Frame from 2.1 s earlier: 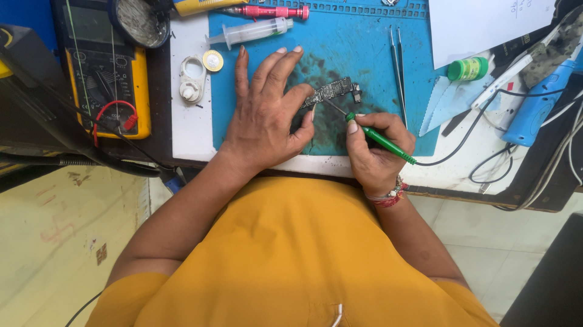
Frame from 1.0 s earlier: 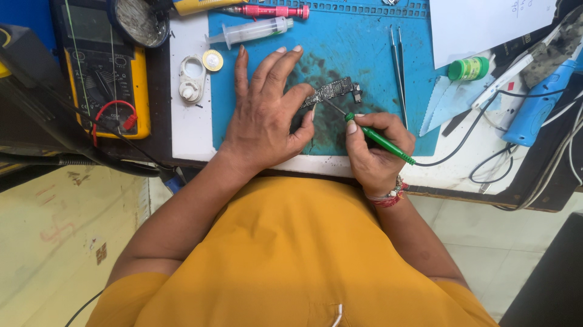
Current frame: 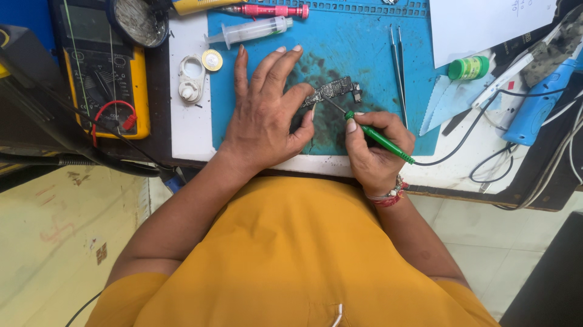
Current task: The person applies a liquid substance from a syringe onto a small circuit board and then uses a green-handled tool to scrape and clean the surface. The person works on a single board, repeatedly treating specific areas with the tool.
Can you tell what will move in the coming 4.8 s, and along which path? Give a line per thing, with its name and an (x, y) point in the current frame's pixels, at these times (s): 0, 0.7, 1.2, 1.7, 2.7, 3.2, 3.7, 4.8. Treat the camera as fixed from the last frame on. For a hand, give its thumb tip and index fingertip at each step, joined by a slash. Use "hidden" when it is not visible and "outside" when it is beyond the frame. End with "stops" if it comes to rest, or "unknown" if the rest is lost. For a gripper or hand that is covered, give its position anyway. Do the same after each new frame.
small black circuit board: (330, 90) (330, 90) (330, 91) (330, 90) (330, 90) (330, 90) (330, 99) (324, 101)
green-handled corded tool: (374, 135) (374, 136) (374, 136) (373, 134) (372, 134) (377, 133) (381, 130) (384, 127)
left hand: (310, 114)/(306, 94) (310, 114)/(306, 94) (311, 115)/(306, 95) (311, 115)/(306, 95) (311, 115)/(306, 95) (311, 114)/(306, 94) (305, 109)/(313, 87) (324, 127)/(310, 82)
right hand: (354, 122)/(360, 118) (353, 121)/(359, 117) (353, 121)/(359, 117) (353, 120)/(359, 116) (352, 120)/(359, 116) (357, 118)/(364, 113) (363, 117)/(371, 110) (368, 111)/(374, 109)

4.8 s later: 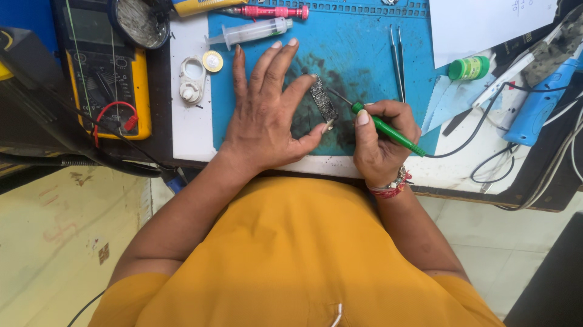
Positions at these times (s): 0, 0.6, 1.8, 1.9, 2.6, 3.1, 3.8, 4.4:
green-handled corded tool: (382, 126) (374, 134) (367, 135) stops
right hand: (366, 111)/(371, 109) (354, 117)/(362, 116) (347, 117)/(355, 118) stops

